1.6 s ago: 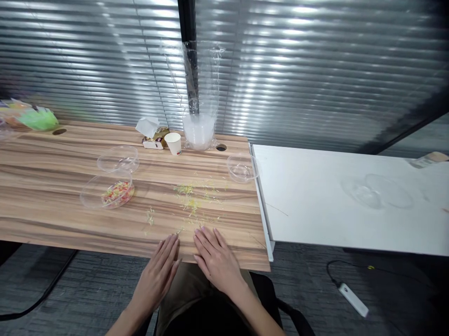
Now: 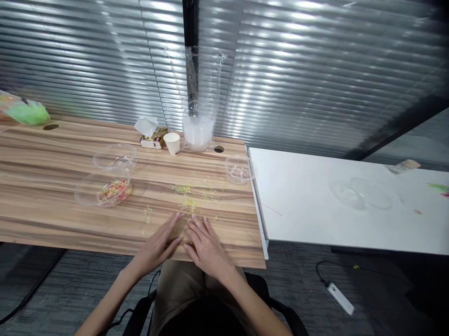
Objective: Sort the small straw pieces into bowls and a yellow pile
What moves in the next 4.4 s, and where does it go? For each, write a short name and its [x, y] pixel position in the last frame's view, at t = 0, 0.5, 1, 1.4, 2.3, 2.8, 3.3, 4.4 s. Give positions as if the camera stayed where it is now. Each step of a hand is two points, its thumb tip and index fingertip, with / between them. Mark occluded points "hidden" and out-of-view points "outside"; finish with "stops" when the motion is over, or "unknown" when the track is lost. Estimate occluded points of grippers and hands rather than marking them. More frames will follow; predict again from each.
left hand: [178, 240]/[179, 217] [174, 242]/[179, 221] [181, 242]/[189, 222] [185, 240]/[195, 223] [184, 233]/[192, 215] [181, 236]/[189, 220] [160, 244]/[162, 222] [170, 245]/[175, 225]
right hand: [185, 245]/[183, 229] [191, 256]/[186, 239] [202, 253]/[197, 234] [192, 260]/[188, 240] [207, 248]/[202, 229] [187, 245]/[191, 221] [163, 250]/[169, 224] [180, 237]/[185, 215]

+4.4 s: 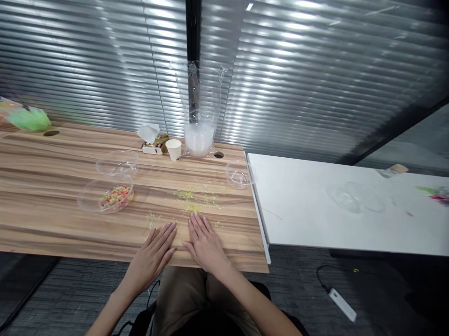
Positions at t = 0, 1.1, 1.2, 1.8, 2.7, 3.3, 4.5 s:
left hand: [173, 251]/[178, 230] [194, 237]/[200, 219] [195, 240]/[203, 224] [197, 260]/[205, 241] [203, 253]/[210, 231] [210, 245]/[217, 225] [204, 251]/[211, 231]
right hand: [183, 242]/[188, 220] [222, 253]/[216, 235] [219, 248]/[214, 230] [201, 238]/[199, 224] [222, 237]/[215, 231] [216, 237]/[212, 227] [231, 247]/[225, 239]

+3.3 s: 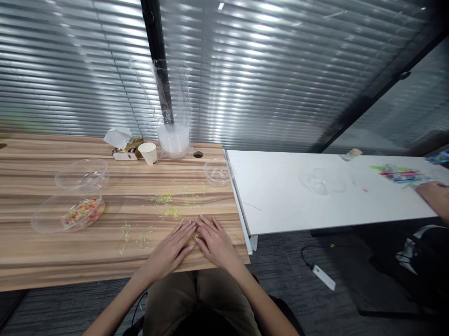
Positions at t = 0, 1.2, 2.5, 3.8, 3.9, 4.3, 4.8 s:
left hand: [192, 248]/[198, 227] [186, 255]/[192, 234] [203, 261]/[209, 237] [189, 249]/[195, 227] [177, 240]/[182, 221] [168, 235]/[172, 218] [169, 233]/[174, 216]
right hand: [198, 239]/[193, 230] [213, 246]/[207, 240] [211, 239]/[204, 238] stops

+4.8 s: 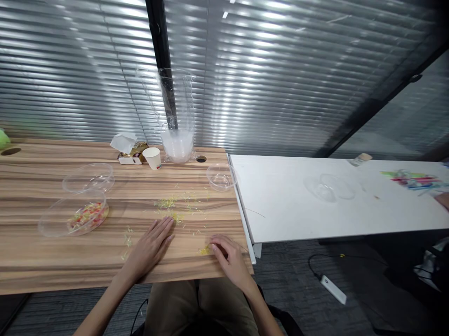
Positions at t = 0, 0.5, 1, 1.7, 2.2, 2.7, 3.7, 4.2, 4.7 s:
left hand: [171, 239]/[177, 221] [172, 238]/[178, 223] [150, 225]/[158, 219] [160, 216]/[166, 216] [154, 218]/[158, 219] [139, 231]/[145, 228] [152, 229]/[154, 230] [152, 226]/[155, 228] [197, 245]/[200, 251]

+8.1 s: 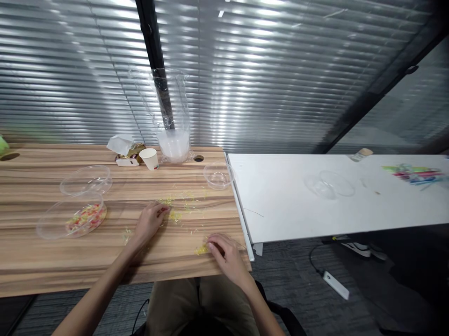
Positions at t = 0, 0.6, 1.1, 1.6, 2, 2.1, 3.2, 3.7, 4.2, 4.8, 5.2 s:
left hand: [169, 209]/[170, 211] [170, 212]/[171, 214] [170, 212]/[173, 213] [169, 211]/[169, 214] [168, 213]/[173, 214] [168, 215]/[178, 213] [171, 216]/[176, 214] [169, 218]/[175, 214] [172, 216]/[173, 218] [173, 216]/[176, 217] [172, 216]/[173, 219]

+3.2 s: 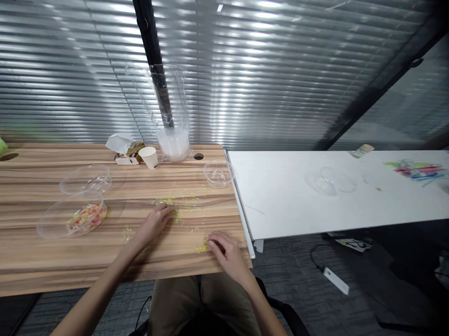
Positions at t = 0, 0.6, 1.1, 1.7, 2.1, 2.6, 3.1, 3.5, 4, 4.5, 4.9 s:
small bunch of yellow straw pieces: [171, 209] [171, 209] [171, 209] [173, 210] [171, 210] [172, 210] [170, 212] [172, 210] [204, 240] [202, 249] [202, 249]
left hand: [171, 215]/[176, 212] [170, 216]/[175, 212] [173, 215]/[173, 217] [174, 215]/[176, 215] [172, 215]/[173, 218] [171, 215]/[173, 219] [171, 213]/[173, 217] [172, 210]/[173, 213] [204, 241]/[207, 247] [203, 242]/[209, 241] [169, 233]/[174, 229]

